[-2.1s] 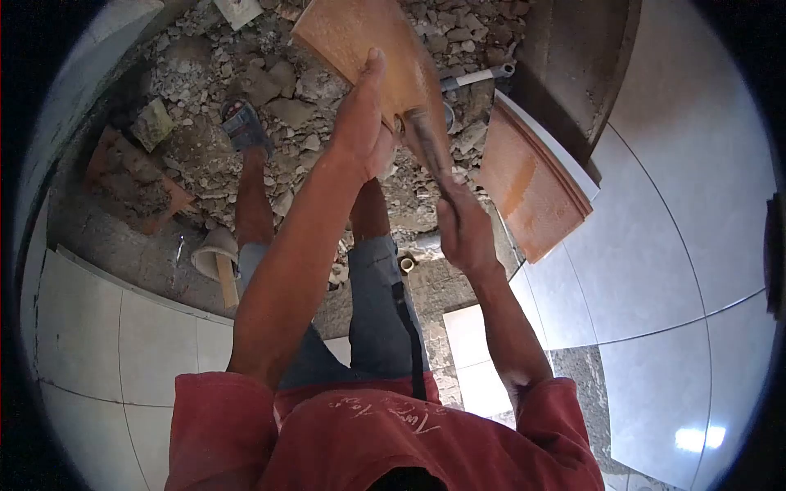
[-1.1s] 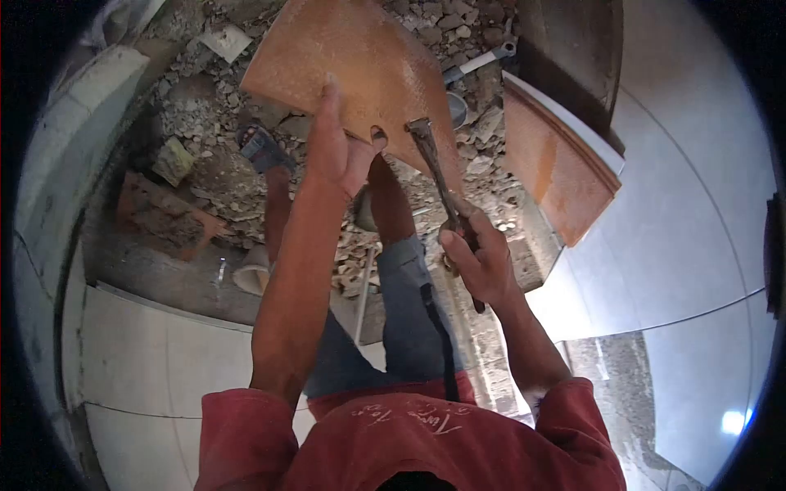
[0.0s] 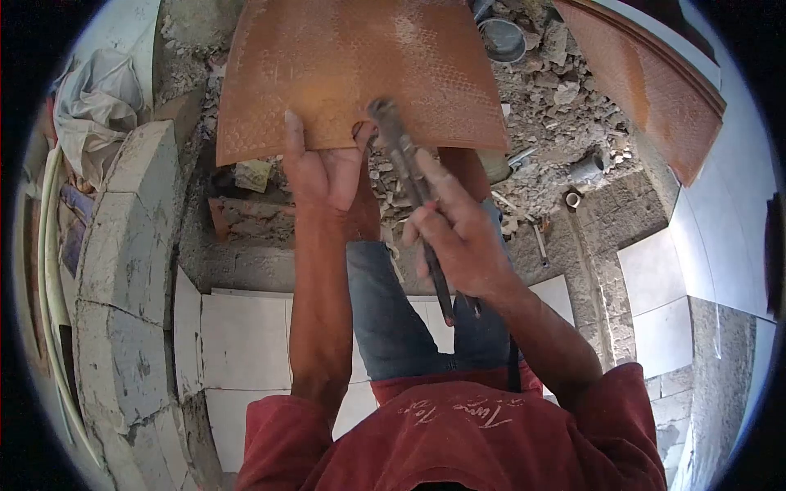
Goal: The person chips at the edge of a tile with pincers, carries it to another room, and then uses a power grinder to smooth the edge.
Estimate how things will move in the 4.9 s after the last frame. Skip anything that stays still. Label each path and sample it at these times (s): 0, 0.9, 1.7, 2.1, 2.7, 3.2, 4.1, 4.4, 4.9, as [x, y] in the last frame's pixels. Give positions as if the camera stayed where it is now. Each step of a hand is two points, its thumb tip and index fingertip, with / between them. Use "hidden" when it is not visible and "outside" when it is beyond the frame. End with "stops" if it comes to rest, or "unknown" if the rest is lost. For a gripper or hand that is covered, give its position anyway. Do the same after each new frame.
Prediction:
large ceramic tile with a round notch: [359, 64] [354, 69] [347, 61] [358, 32] [402, 4] [410, 60] [400, 34] [395, 32] [388, 37]
long metal pincers: [418, 196] [423, 197] [492, 133] [530, 113] [564, 112] [519, 96] [489, 112] stops
hammer with a grey and white handle: [484, 6] [484, 6] [484, 6] [484, 6] [484, 6] [484, 6] [523, 56] [552, 48] [604, 23]
left hand: [290, 112]/[315, 86] [288, 114]/[315, 88] [298, 103]/[322, 84] [324, 50]/[360, 47] outside [403, 19]/[385, 3] outside outside outside
right hand: [426, 216]/[420, 164] [430, 217]/[421, 166] [475, 163]/[487, 138] [507, 106]/[526, 97] [566, 39]/[584, 33] [508, 93]/[521, 91] [527, 46]/[540, 43] [584, 33]/[593, 32] [677, 69]/[720, 80]

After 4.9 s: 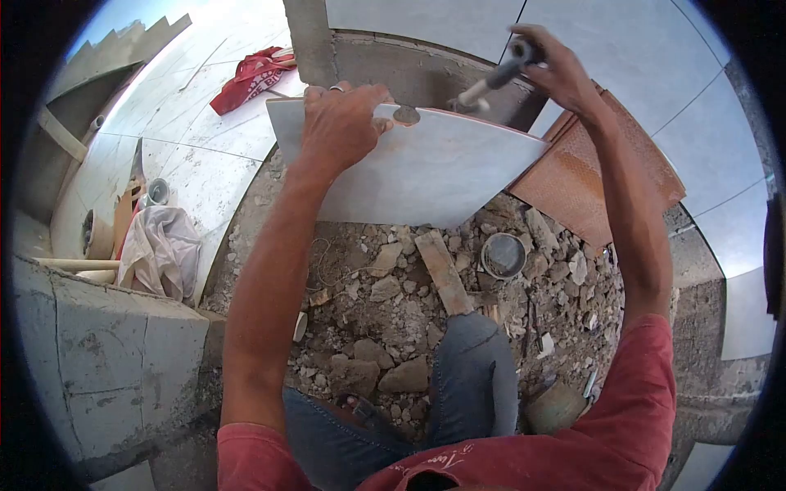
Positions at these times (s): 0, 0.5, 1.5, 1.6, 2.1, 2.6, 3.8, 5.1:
hammer with a grey and white handle: [488, 83] [412, 101] [408, 110] [408, 109] [407, 103] [406, 96] [405, 97] [438, 86]
left hand: [386, 123]/[383, 101] [388, 125]/[377, 96] [393, 117]/[385, 93] [393, 116]/[385, 92] [392, 110]/[385, 84] [387, 104]/[385, 86] stops
right hand: [523, 65]/[517, 35] [426, 104]/[401, 100] [419, 101]/[404, 97] [414, 97]/[400, 94] [401, 84]/[401, 86] [404, 80]/[400, 78] [404, 85]/[396, 88] [422, 86]/[416, 87]

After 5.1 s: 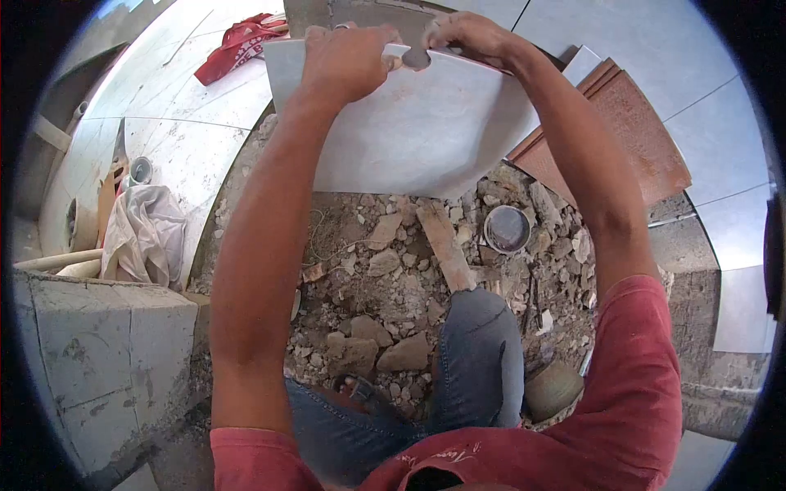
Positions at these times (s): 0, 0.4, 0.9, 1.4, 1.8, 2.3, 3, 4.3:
large ceramic tile with a round notch: [399, 129] [404, 130] [403, 131] [411, 170] [414, 240] hidden hidden hidden
hammer with a grey and white handle: [450, 48] [478, 119] [498, 187] [498, 187] [498, 187] [498, 187] hidden hidden
left hand: [394, 63]/[390, 42] [389, 74]/[385, 49] [376, 67]/[362, 52] [269, 146]/[302, 170] [289, 257]/[304, 263] unknown
right hand: [436, 45]/[428, 46] [528, 110]/[520, 106] [555, 113]/[530, 135] [548, 185]/[533, 192] [524, 240]/[532, 258] unknown

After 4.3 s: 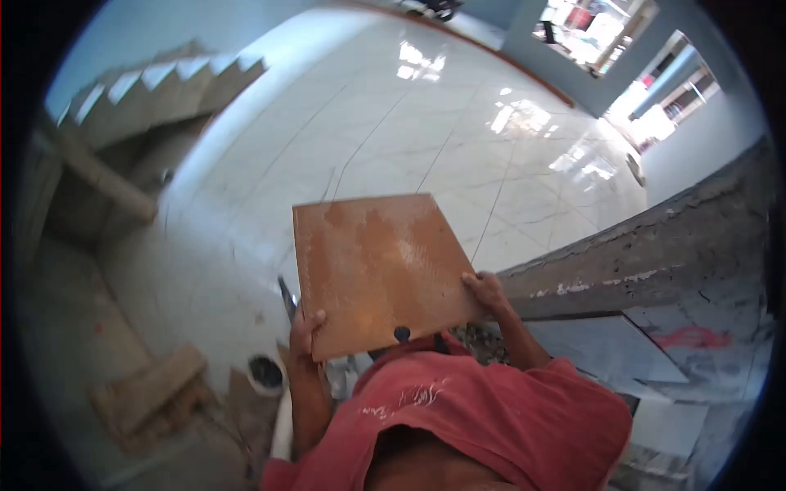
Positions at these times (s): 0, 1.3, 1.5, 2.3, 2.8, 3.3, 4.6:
large ceramic tile with a round notch: [381, 270] [468, 79] [495, 83] [570, 79] [610, 100] [632, 105] [651, 109]
left hand: [324, 314]/[319, 290] [434, 49]/[442, 57] [467, 52]/[472, 60] [555, 54]/[557, 60] [601, 77]/[602, 83] [625, 86]/[625, 90] [647, 98]/[646, 99]
right hand: [465, 276]/[471, 281] [489, 130]/[487, 144] [510, 130]/[506, 141] [581, 109]/[578, 116] [613, 122]/[610, 127] [641, 128]/[640, 133] [662, 127]/[662, 130]

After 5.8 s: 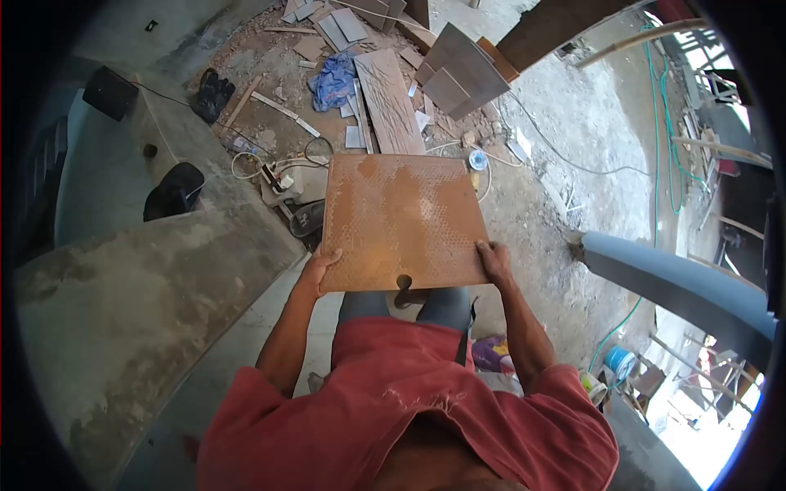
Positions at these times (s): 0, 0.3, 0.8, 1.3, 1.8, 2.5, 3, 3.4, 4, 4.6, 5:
large ceramic tile with a round notch: [403, 221] [395, 174] [391, 135] [388, 126] [393, 133] [403, 140] stops
yellow angle grinder: [475, 174] [475, 174] [475, 174] [475, 174] [470, 179] [472, 181] [447, 185] [436, 185] [477, 197] stops
left hand: [343, 253]/[344, 236] [351, 206]/[347, 198] [362, 163]/[360, 156] [366, 155]/[365, 149] [378, 160]/[373, 153] [393, 172]/[386, 169] [447, 190]/[451, 187] [437, 186]/[443, 179] [454, 205]/[463, 193] [458, 217]/[467, 200] [445, 205]/[455, 190]
right hand: [479, 243]/[485, 249] [461, 183]/[465, 188] [439, 131]/[441, 133] [433, 118]/[437, 116] [465, 186]/[478, 178] [463, 188]/[477, 182] [443, 196]/[456, 182] [430, 200]/[439, 184] [481, 193]/[470, 190] [486, 195]/[476, 191] [476, 194]/[469, 192]

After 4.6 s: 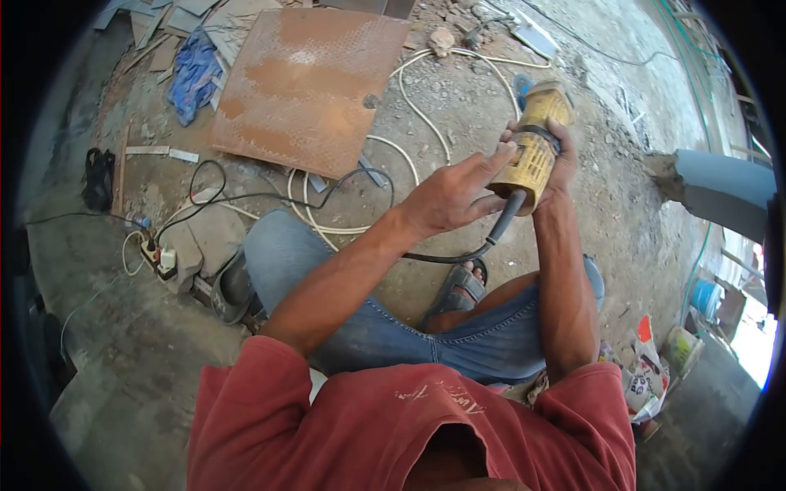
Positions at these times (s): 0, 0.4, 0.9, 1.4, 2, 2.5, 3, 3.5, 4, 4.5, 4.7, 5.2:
yellow angle grinder: [537, 141] [521, 131] [401, 150] [388, 133] stops
left hand: [500, 209]/[510, 148] [451, 186]/[462, 133] [311, 144]/[299, 92] stops
right hand: [550, 121]/[517, 118] [525, 126]/[499, 128] [395, 163]/[396, 157] [383, 154]/[388, 135] stops

